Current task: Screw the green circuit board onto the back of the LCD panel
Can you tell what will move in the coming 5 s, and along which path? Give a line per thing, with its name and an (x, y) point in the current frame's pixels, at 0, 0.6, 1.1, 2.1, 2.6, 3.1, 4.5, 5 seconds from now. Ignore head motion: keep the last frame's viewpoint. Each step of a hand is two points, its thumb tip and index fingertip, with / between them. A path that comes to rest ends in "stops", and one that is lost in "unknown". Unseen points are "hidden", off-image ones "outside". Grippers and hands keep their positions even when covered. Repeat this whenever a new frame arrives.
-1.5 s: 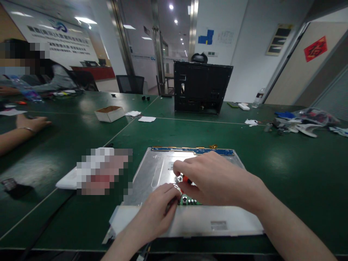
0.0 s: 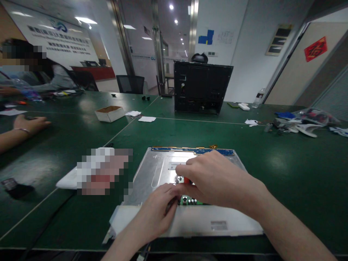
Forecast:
right hand: (174, 190)/(187, 183) (182, 190)/(176, 184) (180, 184)/(179, 178) (180, 190)/(183, 183) (183, 191)/(183, 185) (184, 191)/(183, 185) (182, 191)/(185, 187) (183, 187)/(184, 182)

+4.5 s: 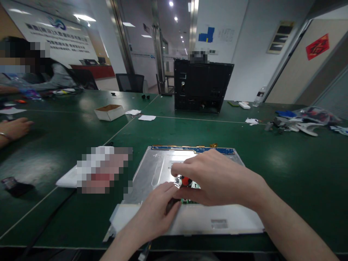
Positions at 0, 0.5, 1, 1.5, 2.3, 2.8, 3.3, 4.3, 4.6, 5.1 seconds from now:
orange and black screwdriver: (185, 181) (186, 177) (185, 178) (186, 178) (185, 180) (186, 179) (186, 178) (215, 150) (224, 150) (223, 161)
left hand: (176, 202)/(182, 200) (176, 202)/(182, 201) (177, 201)/(181, 203) (176, 202)/(182, 202) (176, 203)/(184, 201) (177, 202)/(182, 202) (177, 203)/(183, 203) (174, 193)/(178, 192) (169, 165)/(177, 160) (176, 163)/(180, 166)
right hand: (182, 190)/(185, 185) (183, 185)/(184, 180) (186, 183)/(184, 181) (182, 186)/(184, 178) (184, 186)/(184, 184) (186, 185)/(185, 183) (187, 185)/(186, 181) (219, 152)/(214, 149) (226, 152)/(221, 151) (224, 164)/(224, 160)

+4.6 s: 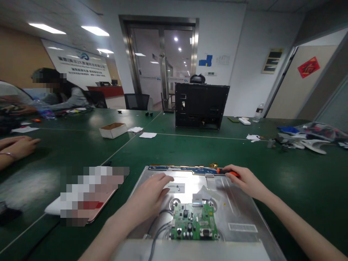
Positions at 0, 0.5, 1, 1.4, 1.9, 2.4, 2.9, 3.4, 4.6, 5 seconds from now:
orange and black screwdriver: (225, 171) (224, 184) (225, 183) (226, 182) (227, 182) (237, 173) (235, 174) (237, 173) (232, 179) (231, 180)
left hand: (165, 189)/(174, 183) (174, 185)/(178, 189) (192, 185)/(194, 189) (207, 200)/(212, 206) (208, 202)/(215, 206) (211, 202)/(214, 204) (211, 204)/(213, 205) (211, 204)/(213, 204) (214, 206)/(214, 206) (212, 206)/(214, 207)
right hand: (226, 174)/(222, 173) (225, 188)/(225, 183) (225, 186)/(228, 184) (226, 184)/(230, 182) (227, 185)/(230, 182) (238, 171)/(241, 169) (237, 173)/(240, 171) (239, 170)/(241, 170) (234, 173)/(237, 170) (230, 174)/(233, 169)

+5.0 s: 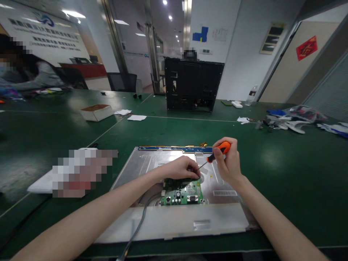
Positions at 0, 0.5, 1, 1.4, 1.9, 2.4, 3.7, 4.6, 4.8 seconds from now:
orange and black screwdriver: (215, 154) (216, 155) (214, 156) (211, 156) (211, 153) (209, 152) (208, 150) (207, 153) (206, 152)
right hand: (215, 149)/(218, 145) (212, 151)/(216, 145) (210, 151)/(213, 146) (207, 157)/(207, 143) (206, 159)/(205, 140) (207, 160)/(209, 141) (206, 159)/(211, 138) (205, 160)/(209, 140) (207, 160)/(208, 139)

